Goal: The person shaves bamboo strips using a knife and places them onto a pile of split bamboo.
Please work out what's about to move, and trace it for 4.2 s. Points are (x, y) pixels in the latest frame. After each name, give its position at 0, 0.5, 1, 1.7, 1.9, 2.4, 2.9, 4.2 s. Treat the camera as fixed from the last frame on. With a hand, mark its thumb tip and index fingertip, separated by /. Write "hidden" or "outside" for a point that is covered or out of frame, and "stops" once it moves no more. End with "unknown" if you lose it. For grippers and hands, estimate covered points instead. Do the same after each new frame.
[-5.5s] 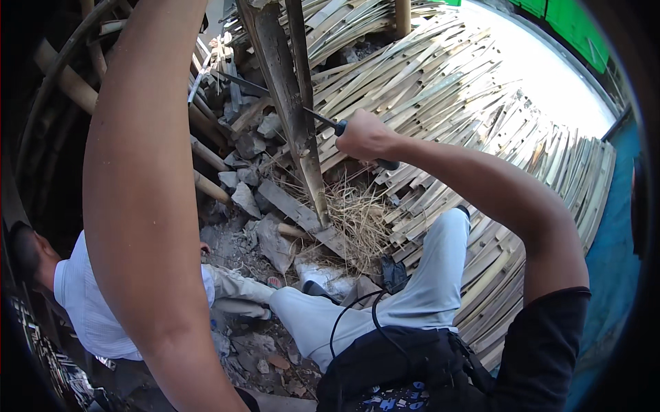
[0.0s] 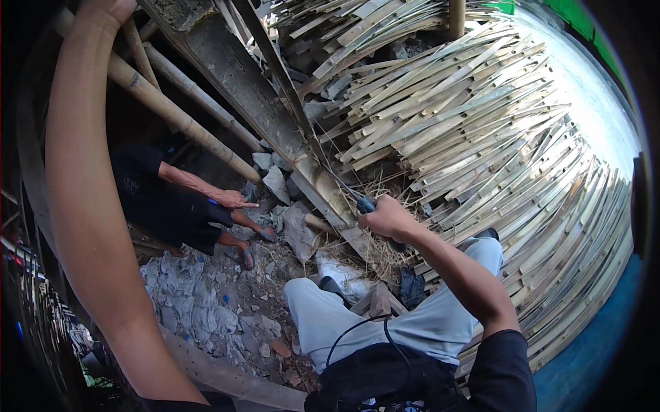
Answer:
machete with black handle: (345, 188) (352, 184) (345, 186) (346, 184) (347, 190) (335, 181) (352, 200) (360, 190)
long split bamboo piece: hidden hidden (256, 137) (237, 121) (238, 125) (239, 131) (268, 126) (280, 106)
right hand: (366, 219)/(378, 223) (369, 210)/(384, 211) (357, 210)/(375, 209) (360, 209)/(380, 212) (360, 211)/(381, 217) (334, 198)/(358, 211) (352, 211)/(362, 216) (361, 205)/(367, 206)

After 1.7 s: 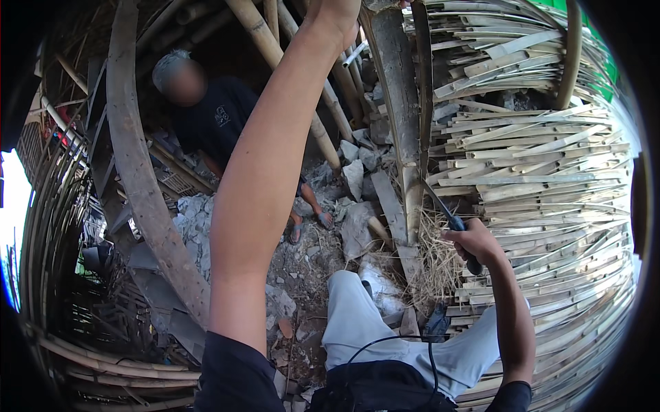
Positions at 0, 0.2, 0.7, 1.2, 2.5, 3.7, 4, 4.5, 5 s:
machete with black handle: (442, 206) (442, 212) (476, 200) (455, 212) (461, 212) (487, 207) (474, 202) (492, 207) (469, 213)
long split bamboo piece: (402, 108) (401, 112) (381, 115) (404, 122) (441, 113) (388, 113) (401, 112) (408, 116) (424, 115)
right hand: (445, 233)/(460, 242) (444, 235)/(458, 248) (435, 214)/(446, 234) (431, 233)/(436, 240) (443, 230)/(448, 233) (429, 229)/(434, 236) (447, 230)/(455, 232) (436, 227)/(445, 231) (452, 239)/(458, 243)

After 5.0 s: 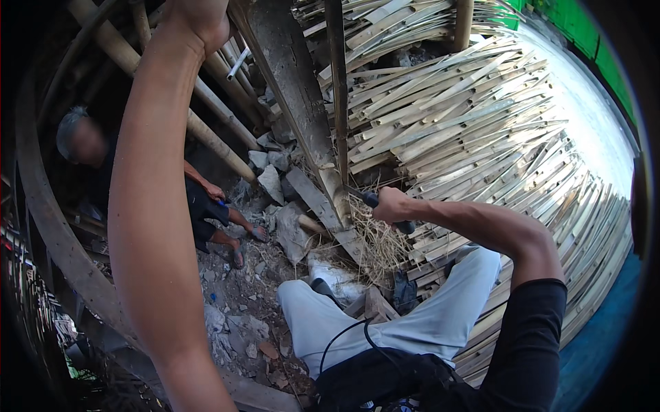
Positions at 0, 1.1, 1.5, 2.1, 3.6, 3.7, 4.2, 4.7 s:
machete with black handle: (361, 196) (354, 209) (355, 194) (355, 204) (321, 167) stops
long split bamboo piece: (301, 103) (277, 112) (287, 114) (276, 119) (299, 126) stops
left hand: outside outside outside outside (322, 278)/(327, 264) (312, 297)/(317, 286) (305, 310)/(308, 300) (358, 271)/(360, 264)
right hand: (377, 213)/(386, 215) (353, 224)/(365, 230) (367, 211)/(375, 212) (361, 221)/(373, 223) (407, 229)/(408, 228) (407, 231)/(408, 230) (401, 231)/(402, 231) (400, 236)/(403, 237)

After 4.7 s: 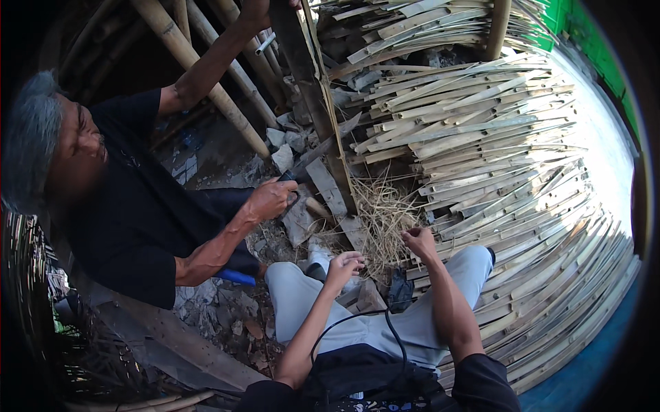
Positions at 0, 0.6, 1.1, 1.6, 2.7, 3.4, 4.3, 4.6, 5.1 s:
left hand: (356, 258)/(359, 252) (354, 270)/(358, 266) (361, 273)/(362, 269) (366, 279)/(367, 274) stops
right hand: (404, 230)/(407, 232) (398, 235)/(404, 236) (401, 233)/(407, 233) (405, 240)/(416, 241) (409, 252)/(416, 250) stops

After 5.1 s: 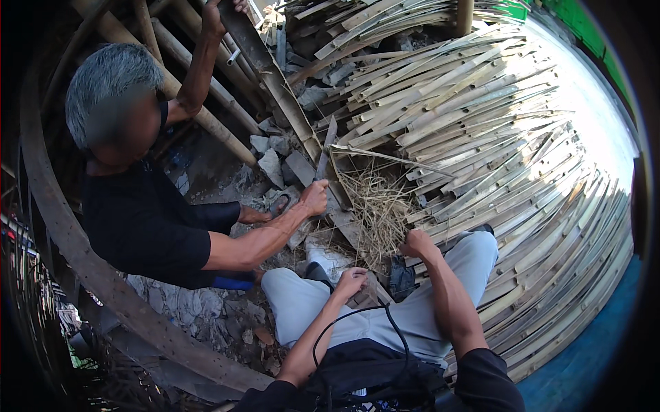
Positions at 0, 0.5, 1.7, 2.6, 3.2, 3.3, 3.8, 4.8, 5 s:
left hand: (365, 273)/(366, 268) (364, 274)/(366, 267) (347, 282)/(347, 274) stops
right hand: (402, 243)/(411, 240) (401, 246)/(411, 243) (400, 240)/(410, 238) (398, 241)/(409, 239) (398, 242)/(410, 239) (398, 241)/(410, 239) (400, 242)/(410, 239) (419, 216)/(428, 214) (418, 221)/(428, 218)

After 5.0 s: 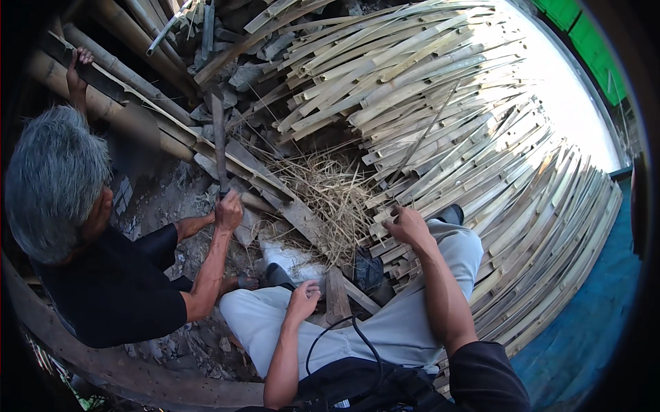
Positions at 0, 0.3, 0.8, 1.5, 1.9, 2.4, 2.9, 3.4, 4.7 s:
machete with black handle: (220, 147) (220, 147) (220, 147) (220, 147) (220, 147) (220, 147) (220, 147) (220, 147) (255, 252)
left hand: (317, 289)/(315, 280) (320, 288)/(318, 278) (316, 290)/(314, 281) (317, 290)/(315, 281) (316, 291)/(314, 280) (315, 292)/(313, 279) (317, 292)/(314, 280) (317, 292)/(315, 280) (289, 292)/(287, 283)

